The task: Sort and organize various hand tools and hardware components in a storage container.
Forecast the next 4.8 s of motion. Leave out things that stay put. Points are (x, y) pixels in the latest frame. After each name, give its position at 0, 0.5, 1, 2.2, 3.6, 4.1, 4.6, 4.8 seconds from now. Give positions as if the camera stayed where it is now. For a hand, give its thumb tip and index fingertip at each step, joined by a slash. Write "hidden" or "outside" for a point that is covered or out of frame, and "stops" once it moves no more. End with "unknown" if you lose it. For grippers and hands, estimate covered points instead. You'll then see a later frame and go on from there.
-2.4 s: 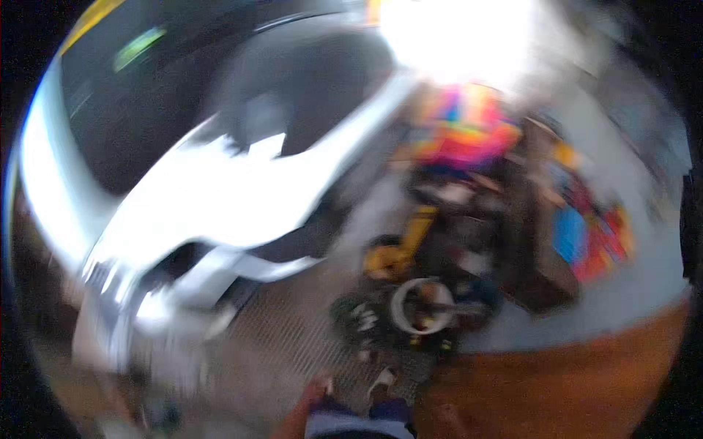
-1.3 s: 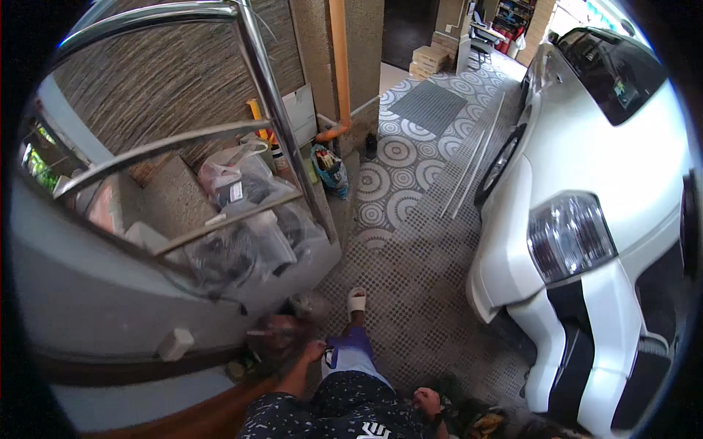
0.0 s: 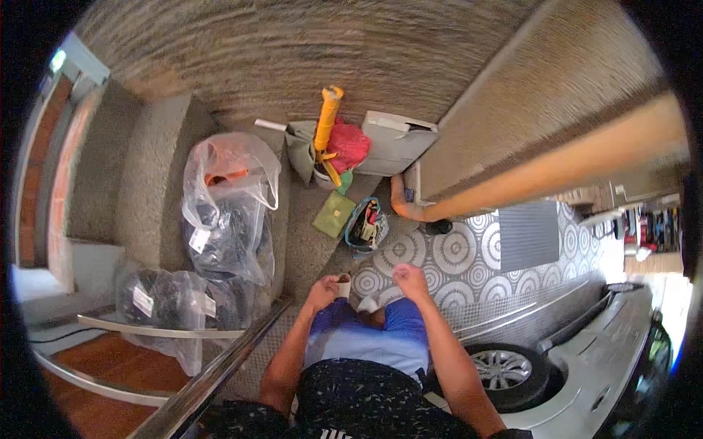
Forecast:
small cream plastic box: hidden (365, 230) (369, 227) (365, 267) (308, 240) stops
yellow and black utility knife: hidden hidden hidden hidden (357, 218) (329, 206) stops
left hand: (334, 286)/(337, 280) (350, 274)/(348, 269) (355, 259)/(353, 256) (372, 292)/(353, 263) (355, 243)/(346, 224) (326, 222)/(320, 209) (346, 237)/(339, 231) (349, 236)/(343, 231)
right hand: (393, 275)/(396, 270) (375, 234)/(377, 227) (377, 233)/(379, 226) (381, 282)/(380, 276) (377, 224)/(367, 219) (380, 244)/(385, 241) (356, 234)/(362, 230) (358, 236)/(363, 238)

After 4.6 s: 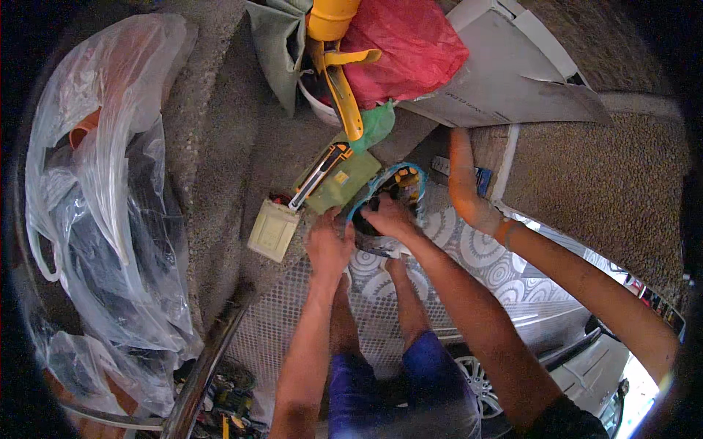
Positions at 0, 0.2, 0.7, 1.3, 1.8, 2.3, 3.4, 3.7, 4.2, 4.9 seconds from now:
orange spirit level: hidden hidden hidden hidden (379, 292) (274, 220) (245, 244) stops
bunch of yellow and black screwdrivers: hidden hidden hidden hidden hidden hidden hidden hidden (401, 194) (407, 230)
left hand: (350, 224)/(339, 208) (355, 223)/(347, 209) (351, 226)/(343, 212) (351, 225)/(345, 221) (373, 297)/(374, 254) (278, 245)/(262, 227) (388, 218)/(388, 207) (381, 213)/(381, 214) (387, 228)/(387, 220) (299, 216)/(292, 197)
right hand: (369, 212)/(380, 203) (371, 211)/(378, 213) (392, 204)/(393, 196) (377, 212)/(387, 211) (411, 304)/(416, 284) (396, 243)/(395, 232) (398, 181)/(412, 168) (388, 190)/(400, 173) (401, 202)/(407, 188) (438, 234)/(438, 198)

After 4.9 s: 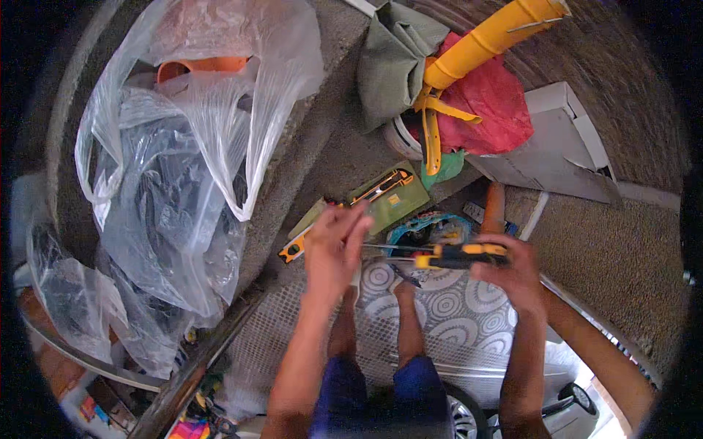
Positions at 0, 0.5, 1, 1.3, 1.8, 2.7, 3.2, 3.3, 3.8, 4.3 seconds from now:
bunch of yellow and black screwdrivers: (453, 257) (382, 214) (373, 202) (371, 201) (387, 196) stops
black-handled screwdriver: (423, 249) (347, 199) (344, 178) (345, 159) (347, 156) (327, 176) (327, 176) (327, 176) (327, 176) hidden
yellow-handled pliers: hidden hidden hidden hidden hidden hidden (461, 263) (463, 265) (367, 178) (358, 149)
left hand: (365, 222)/(363, 205) (354, 203)/(351, 197) (349, 182)/(348, 174) (353, 157)/(350, 155) (352, 157)/(348, 151) (394, 265)/(392, 230) (391, 258)/(391, 231) (394, 255)/(389, 230) (357, 203)/(361, 166) (345, 175)/(346, 140)
right hand: (473, 266)/(478, 237) (397, 199)/(395, 197) (388, 174)/(397, 175) (387, 175)/(408, 181) (367, 204)/(408, 193) (428, 254)/(430, 250) (479, 291)/(488, 282) (487, 294)/(493, 280) (398, 209)/(398, 190) (423, 254)/(429, 250)

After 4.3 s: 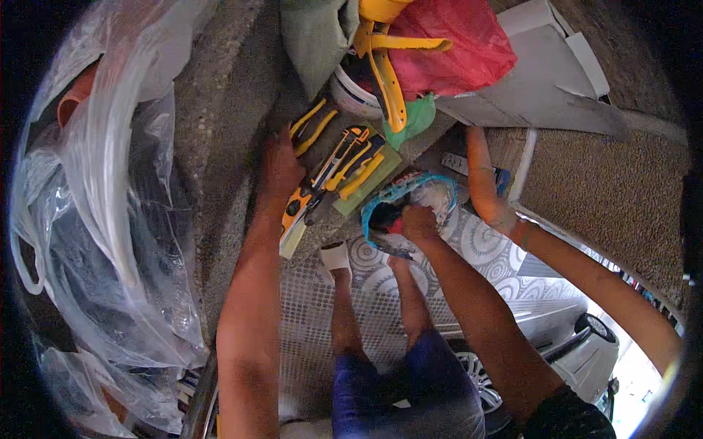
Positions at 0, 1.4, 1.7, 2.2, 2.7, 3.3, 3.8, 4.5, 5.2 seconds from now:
yellow-handled pliers: (309, 128) (295, 133) stops
red and black work gloves: (393, 223) (278, 211) (268, 224) stops
metal cutting disc with green center: hidden hidden hidden hidden (393, 227) (402, 255) (395, 262) (377, 278) (372, 285)
left hand: (301, 160)/(292, 123) (281, 226)/(258, 197) (363, 237)/(362, 218) (353, 229)/(363, 200) (359, 230)/(365, 199) (372, 249)/(376, 241) (369, 255)/(369, 246) (327, 252)/(385, 232) (317, 260)/(380, 237)
right hand: (407, 225)/(412, 218) (386, 321)/(381, 303) (401, 273)/(398, 259) (385, 216)/(389, 214) (415, 225)/(416, 224) (425, 254)/(419, 255) (422, 263)/(414, 265) (396, 323)/(395, 303) (430, 303)/(428, 294)

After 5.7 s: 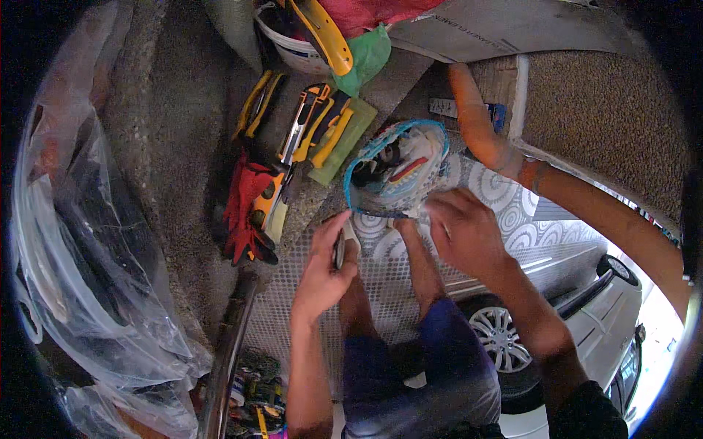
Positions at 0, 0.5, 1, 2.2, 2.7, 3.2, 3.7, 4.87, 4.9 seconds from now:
metal cutting disc with green center: (341, 250) (393, 214) (352, 235) (349, 234) (351, 225) (361, 210) hidden (349, 193) (351, 191)
blue plastic tool pouch: (397, 169) (397, 169) (381, 167) (381, 172) (381, 168) (401, 159) (395, 150) (408, 149) (409, 149)
left hand: (352, 260)/(346, 215) (365, 244)/(357, 203) (351, 250)/(347, 210) (356, 253)/(354, 220) (367, 219)/(341, 209) (367, 205)/(357, 198) (344, 197)/(337, 193) (362, 195)/(343, 169) (363, 193)/(344, 168)
right hand: (438, 217)/(430, 208) (397, 179)/(399, 179) (378, 156)/(374, 148) (372, 190)/(367, 178) (369, 188)/(371, 186) (376, 172)/(372, 161) (381, 168)/(372, 152) (387, 131)/(385, 125) (388, 131)/(385, 126)

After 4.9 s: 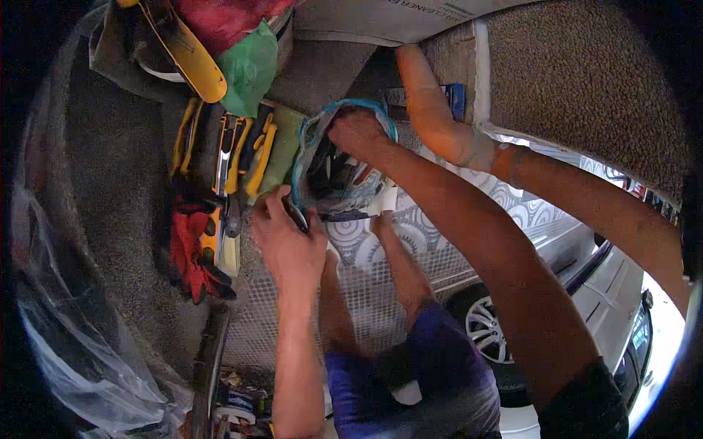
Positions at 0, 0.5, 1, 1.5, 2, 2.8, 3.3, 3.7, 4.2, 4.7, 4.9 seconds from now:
metal cutting disc with green center: (294, 214) (280, 229) (350, 255) (350, 239) (356, 248) (345, 256) (345, 259) (339, 258) (348, 266) stops
roll of black tape: hidden (380, 115) (311, 69) stops
blue plastic tool pouch: (343, 159) (335, 168) (337, 170) (341, 167) (364, 173) (339, 173) (341, 173) (332, 179) (338, 176) (333, 178) (339, 178)
left hand: (309, 214)/(282, 189) (293, 221)/(269, 204) (365, 278)/(355, 214) (367, 265)/(347, 205) (369, 269)/(356, 224) (348, 276)/(342, 229) (348, 276)/(346, 230) (342, 274)/(340, 231) (350, 283)/(350, 240) stops
right hand: (338, 134)/(336, 128) (359, 143)/(388, 123) (325, 72)/(339, 63) (363, 153)/(369, 145) (386, 146)/(389, 144) (368, 175)/(366, 161) (335, 167)/(317, 148) (364, 186)/(348, 178) (323, 151)/(317, 142) (317, 192)/(321, 183) (323, 184)/(327, 171)

